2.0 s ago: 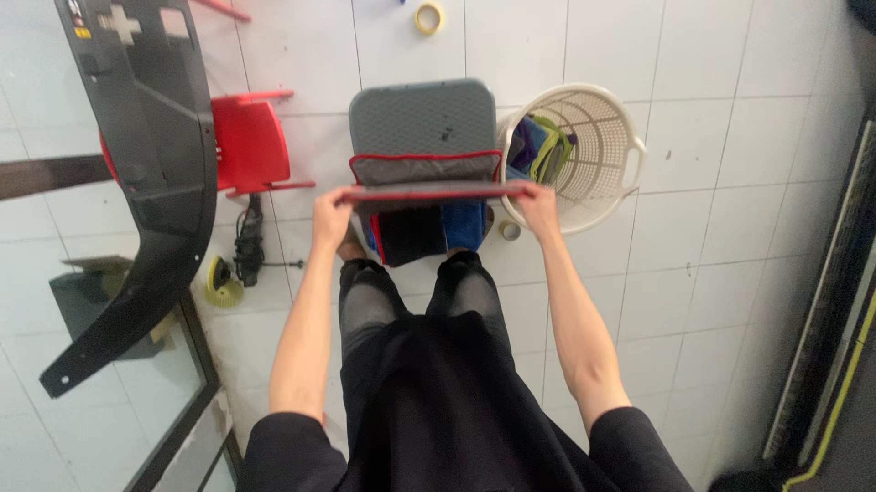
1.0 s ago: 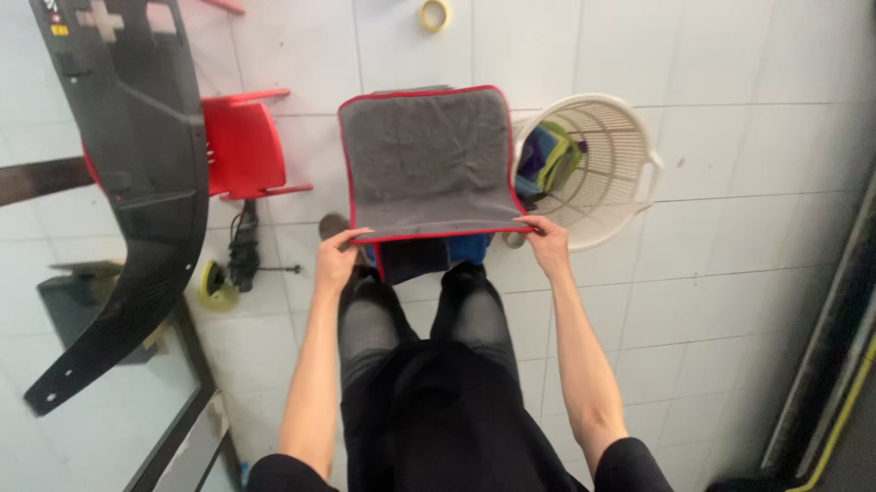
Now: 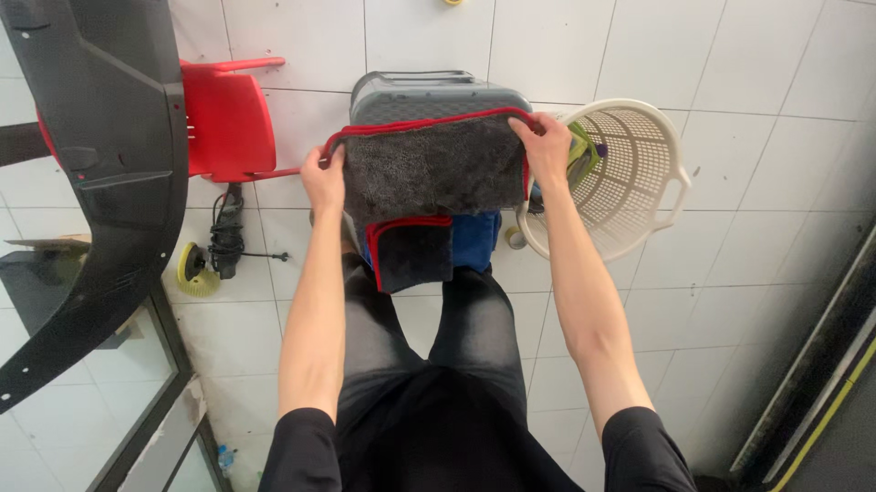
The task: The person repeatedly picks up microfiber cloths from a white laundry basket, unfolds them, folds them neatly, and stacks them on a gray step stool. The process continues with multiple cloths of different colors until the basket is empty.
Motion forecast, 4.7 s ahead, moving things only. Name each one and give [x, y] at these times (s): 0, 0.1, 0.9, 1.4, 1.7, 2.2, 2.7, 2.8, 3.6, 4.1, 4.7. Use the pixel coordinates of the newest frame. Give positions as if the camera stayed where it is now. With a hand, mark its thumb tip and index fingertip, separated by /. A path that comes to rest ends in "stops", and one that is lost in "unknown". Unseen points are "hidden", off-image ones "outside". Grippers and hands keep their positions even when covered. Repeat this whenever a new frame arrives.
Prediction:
gray cloth with red trim: [433, 167] [432, 168] [432, 165] [415, 172] [421, 181] [413, 250] [433, 247] stops
blue waffle-weave cloth: hidden hidden hidden [543, 186] [543, 186] [543, 186] [543, 186] [543, 186] [538, 172] [557, 165] [675, 258]
left hand: [340, 147]/[333, 152] [341, 146]/[334, 151] [373, 163]/[368, 164] [385, 177]/[359, 160] [380, 196]/[367, 173] [381, 273]/[365, 261] [429, 271]/[420, 263] [493, 257]/[488, 249] [619, 197]/[617, 189] [624, 199]/[621, 189] [745, 323]/[753, 303]
right hand: [512, 122]/[523, 118] [509, 120]/[524, 114] [491, 160]/[506, 149] [442, 170]/[459, 154] [453, 186]/[462, 183] [451, 264]/[463, 254] [465, 261]/[460, 253] [542, 233]/[529, 240] [554, 178]/[559, 167] [594, 187]/[595, 183] [704, 313]/[700, 309]

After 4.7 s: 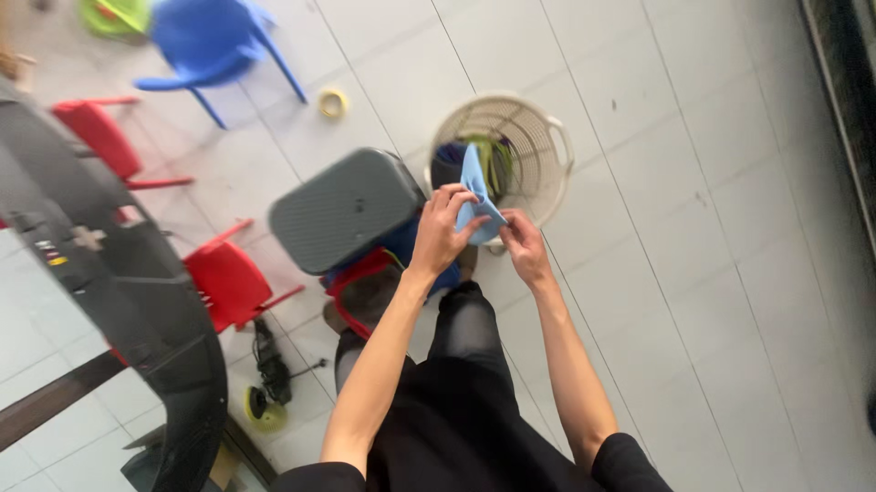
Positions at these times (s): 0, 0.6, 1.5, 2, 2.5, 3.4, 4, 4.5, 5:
blue waffle-weave cloth: [478, 198] [331, 328] [299, 218] [320, 222] [327, 197] [314, 188] [299, 197] [338, 272] [368, 259]
left hand: [482, 218]/[473, 201] [347, 330]/[373, 320] [153, 287]/[148, 281] [254, 307]/[254, 298] [239, 198]/[234, 204] [257, 209]/[262, 227] [262, 207]/[243, 207] [299, 284]/[285, 279] [352, 252]/[347, 250]
right hand: [499, 228]/[494, 226] [389, 325]/[363, 304] [388, 208]/[391, 195] [404, 255]/[399, 247] [379, 163]/[385, 165] [336, 171]/[332, 145] [302, 190]/[313, 175] [347, 264]/[354, 256] [408, 219]/[409, 220]

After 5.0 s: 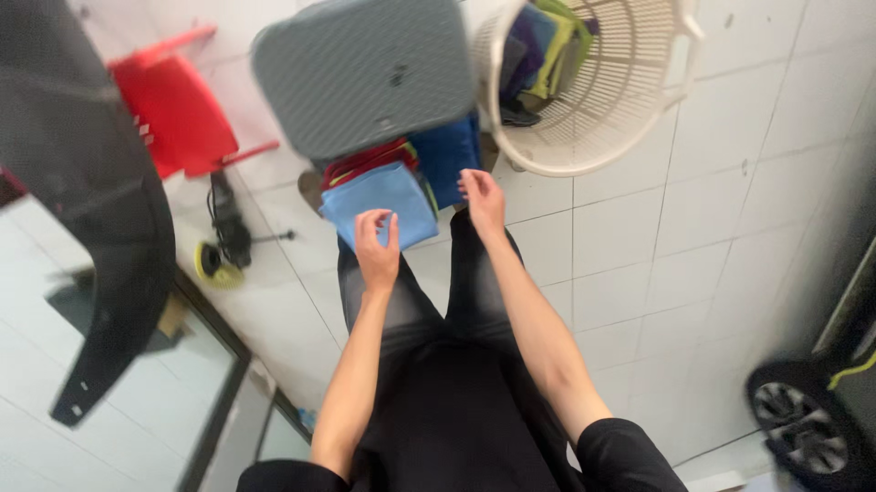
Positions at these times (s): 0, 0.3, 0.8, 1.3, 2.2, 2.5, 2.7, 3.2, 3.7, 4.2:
blue microfiber cloth: [541, 31] [541, 31] [541, 31] [540, 37] [609, 49] [600, 103] [554, 110] [446, 106] [386, 76] [382, 97]
left hand: [394, 217]/[388, 213] [521, 134]/[518, 130] [577, 82]/[574, 78] [571, 78]/[567, 75] [641, 86]/[655, 71] [672, 98]/[687, 84] [597, 99]/[596, 81] [291, 141]/[297, 139] [277, 231]/[273, 220] [289, 148]/[285, 148]
right hand: [466, 174]/[462, 173] [549, 110]/[543, 112] [560, 26]/[566, 23] [570, 39]/[574, 38] [656, 99]/[669, 58] [667, 116]/[677, 99] [681, 129]/[689, 114] [606, 98]/[605, 80] [548, 162]/[531, 144] [476, 100]/[474, 94]

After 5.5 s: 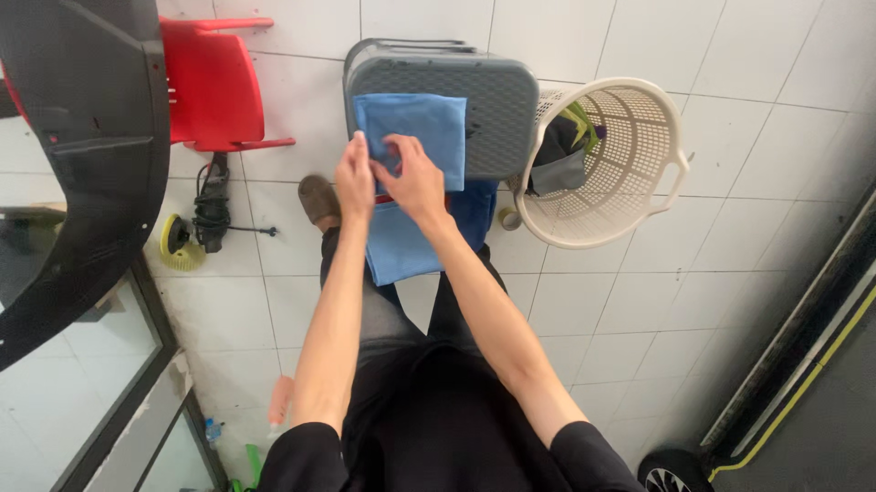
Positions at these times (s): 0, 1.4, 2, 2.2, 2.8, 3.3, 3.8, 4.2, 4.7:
blue microfiber cloth: [412, 139] [440, 244] stops
pale gray-blue cloth: [558, 174] [558, 174] [578, 168] [580, 167] [626, 164] [642, 289] [544, 313] [512, 295] [518, 264]
left hand: [361, 139]/[372, 140] [618, 222]/[621, 215] [616, 182]/[612, 176] [618, 178]/[614, 172] [693, 194]/[710, 170] [704, 379]/[709, 376] [596, 426]/[596, 426] [446, 406]/[453, 397] [485, 339]/[465, 327]
right hand: [380, 162]/[392, 143] [602, 203]/[598, 200] [626, 151]/[637, 142] [624, 148]/[628, 147] [689, 195]/[689, 188] [699, 410]/[724, 387] [636, 409]/[651, 404] [666, 420]/[665, 405] [678, 355]/[679, 341]

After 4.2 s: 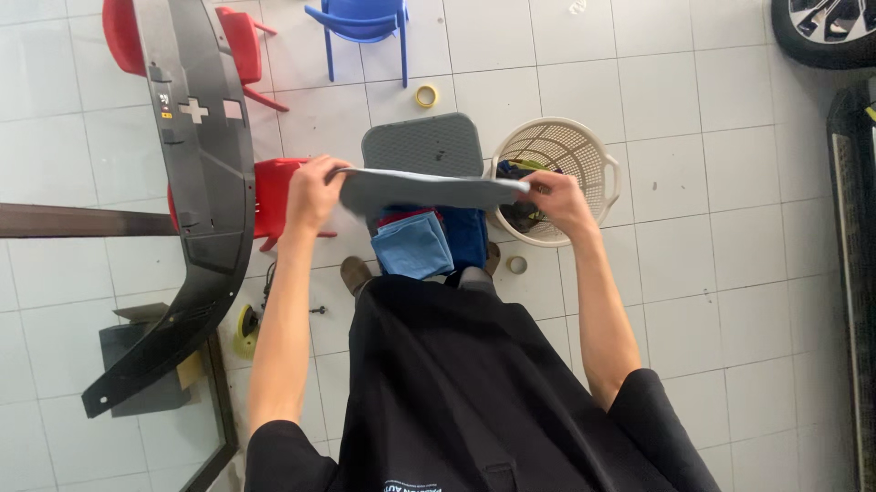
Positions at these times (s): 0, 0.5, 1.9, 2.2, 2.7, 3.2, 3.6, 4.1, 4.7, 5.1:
pale gray-blue cloth: [427, 191] [432, 180] [438, 162] [449, 178] [434, 143] [430, 213] [416, 107] [406, 142] [404, 139] [398, 225]
left hand: [346, 172]/[349, 164] [376, 155]/[370, 163] [433, 171]/[440, 166] [434, 183]/[439, 174] [381, 133]/[381, 129] [390, 163]/[389, 164] [371, 129]/[373, 125] [372, 159]/[372, 160] [377, 114]/[365, 111] [370, 197]/[361, 198]
right hand: [520, 193]/[517, 186] [507, 147]/[508, 143] [440, 183]/[439, 180] [476, 181]/[475, 165] [489, 144]/[488, 143] [473, 178]/[470, 171] [469, 134]/[456, 123] [435, 160]/[436, 157] [414, 119]/[424, 116] [411, 190]/[417, 187]

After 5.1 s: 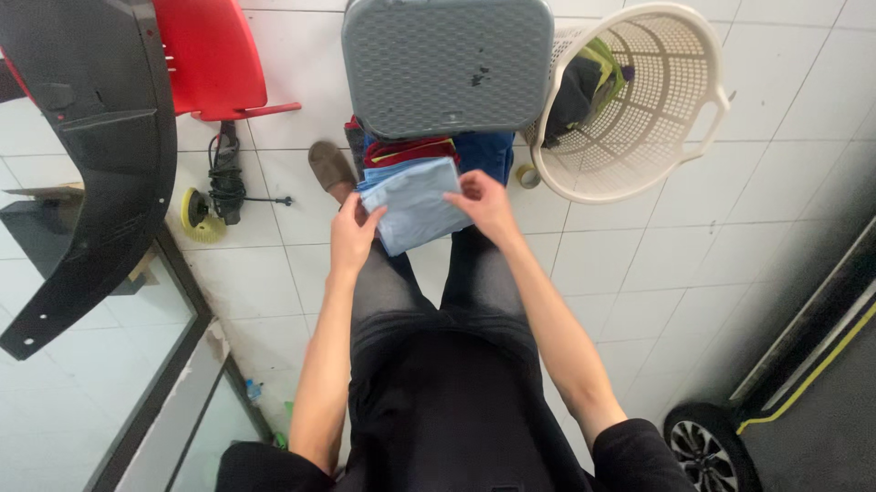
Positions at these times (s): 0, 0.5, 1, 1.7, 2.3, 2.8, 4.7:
pale gray-blue cloth: [416, 205] [441, 200] stops
dark gray cloth: [575, 90] [575, 90] [566, 81] [578, 113] [609, 147] [650, 138] outside
left hand: [385, 207]/[371, 202] [513, 169]/[510, 162] [638, 123]/[633, 121] [642, 124]/[632, 114] [677, 187]/[685, 170] [754, 315]/[760, 286] unknown
right hand: [447, 193]/[456, 184] [573, 144]/[570, 140] [612, 98]/[622, 85] [637, 122]/[642, 109] [707, 199]/[686, 197] [714, 245]/[700, 244] outside

